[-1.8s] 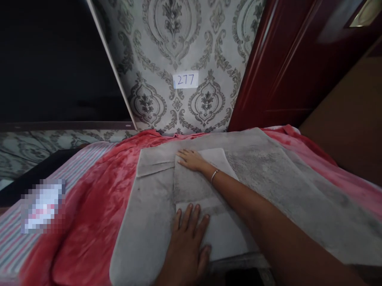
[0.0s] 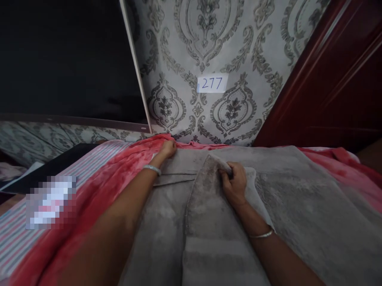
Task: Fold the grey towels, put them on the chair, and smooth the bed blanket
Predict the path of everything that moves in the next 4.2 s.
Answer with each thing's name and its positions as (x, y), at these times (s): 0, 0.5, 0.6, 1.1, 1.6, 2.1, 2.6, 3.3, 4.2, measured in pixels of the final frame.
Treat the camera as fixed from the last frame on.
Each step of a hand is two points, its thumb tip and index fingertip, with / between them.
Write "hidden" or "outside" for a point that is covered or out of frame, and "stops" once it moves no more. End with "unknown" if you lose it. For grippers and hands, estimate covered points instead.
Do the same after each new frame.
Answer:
grey towel with a woven stripe: (227, 230) (231, 224) (231, 225) (238, 236) (253, 252) (243, 255) (196, 268) (221, 250) (221, 250)
large plain grey towel: (269, 211) (274, 209) (275, 210) (268, 236) stops
left hand: (176, 149)/(177, 149) (177, 140)/(177, 137) (178, 143)/(179, 140) (171, 189)/(169, 176) (200, 266)/(189, 228) outside/(203, 253) (121, 284)/(128, 246) (181, 277)/(181, 240) (177, 265)/(177, 231)
right hand: (222, 169)/(223, 167) (222, 169)/(223, 166) (222, 169)/(222, 166) (220, 170)/(222, 167) (218, 168)/(220, 164) (224, 165)/(228, 162) (172, 174)/(172, 165) (182, 188)/(184, 174) outside/(262, 277)

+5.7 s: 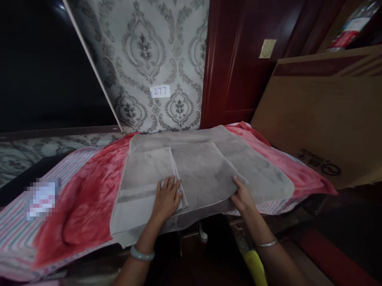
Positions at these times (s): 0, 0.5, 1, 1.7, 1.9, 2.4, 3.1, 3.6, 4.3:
grey towel with a woven stripe: (179, 180) (165, 180) (167, 185) (162, 179) (162, 185) (161, 186) (160, 192) (160, 191) (163, 188)
left hand: (178, 193)/(180, 182) (146, 175)/(152, 172) (166, 164)/(160, 162) (145, 148)/(144, 146) (146, 160)/(142, 158) (145, 154)/(145, 154) (169, 149)/(168, 151) (168, 148)/(167, 152) (178, 151)/(176, 154)
right hand: (231, 177)/(230, 176) (160, 188)/(155, 183) (165, 218)/(151, 201) (156, 211)/(145, 194) (156, 224)/(145, 215) (146, 222)/(135, 212) (155, 217)/(149, 196) stops

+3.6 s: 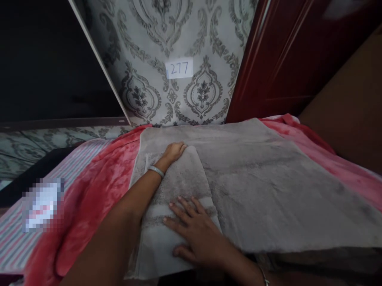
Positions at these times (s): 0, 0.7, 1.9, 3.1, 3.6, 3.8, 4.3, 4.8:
left hand: (186, 146)/(184, 149) (197, 150)/(195, 153) (173, 189)/(174, 172) (152, 242)/(143, 219) (152, 229)/(147, 200) (171, 229)/(169, 206) (207, 281)/(211, 258) (130, 269)/(135, 254)
right hand: (172, 258)/(162, 221) (170, 255)/(162, 220) (214, 255)/(204, 228) (181, 263)/(171, 236) (183, 236)/(167, 212) (197, 205)/(188, 198) (179, 233)/(172, 234) (184, 232)/(173, 221)

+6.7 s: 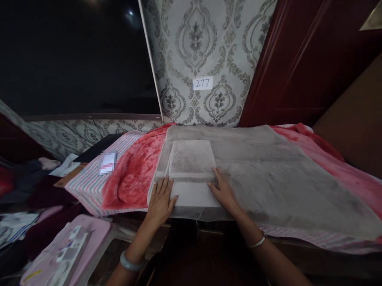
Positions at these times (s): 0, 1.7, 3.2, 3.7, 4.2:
grey towel with a woven stripe: (191, 170) (190, 167) (211, 196) (225, 157) (204, 177)
left hand: (175, 195)/(173, 180) (176, 149)/(178, 141) (170, 186)/(180, 185) unknown
right hand: (209, 183)/(210, 169) (213, 177)/(192, 180) (247, 206)/(245, 199) (272, 159)/(271, 151) (233, 197)/(227, 187)

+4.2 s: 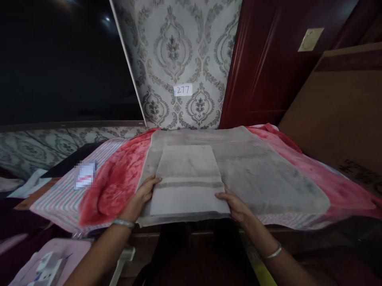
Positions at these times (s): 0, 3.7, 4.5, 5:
left hand: (164, 178)/(162, 173) (168, 164)/(165, 168) (189, 183)/(188, 173) (197, 191)/(195, 177)
right hand: (215, 194)/(211, 186) (214, 166)/(214, 163) (204, 170)/(200, 160) (201, 159)/(200, 151)

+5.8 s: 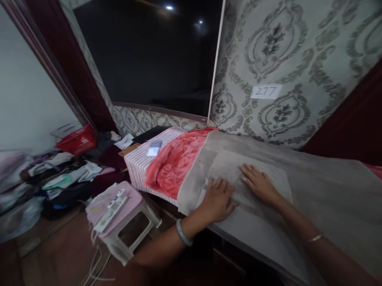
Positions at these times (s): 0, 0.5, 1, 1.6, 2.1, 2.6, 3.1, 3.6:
left hand: (239, 208)/(236, 189) (236, 211)/(233, 191) (236, 212)/(233, 192) (226, 207)/(226, 190) (222, 205)/(225, 191) (220, 200)/(224, 188) (224, 200)/(225, 186) (225, 200)/(224, 184)
right hand: (243, 178)/(239, 169) (239, 166)/(238, 159) (241, 163)/(241, 157) (217, 172)/(213, 164) (220, 158)/(218, 153) (223, 165)/(222, 156) (259, 208)/(260, 193) (274, 207)/(276, 193)

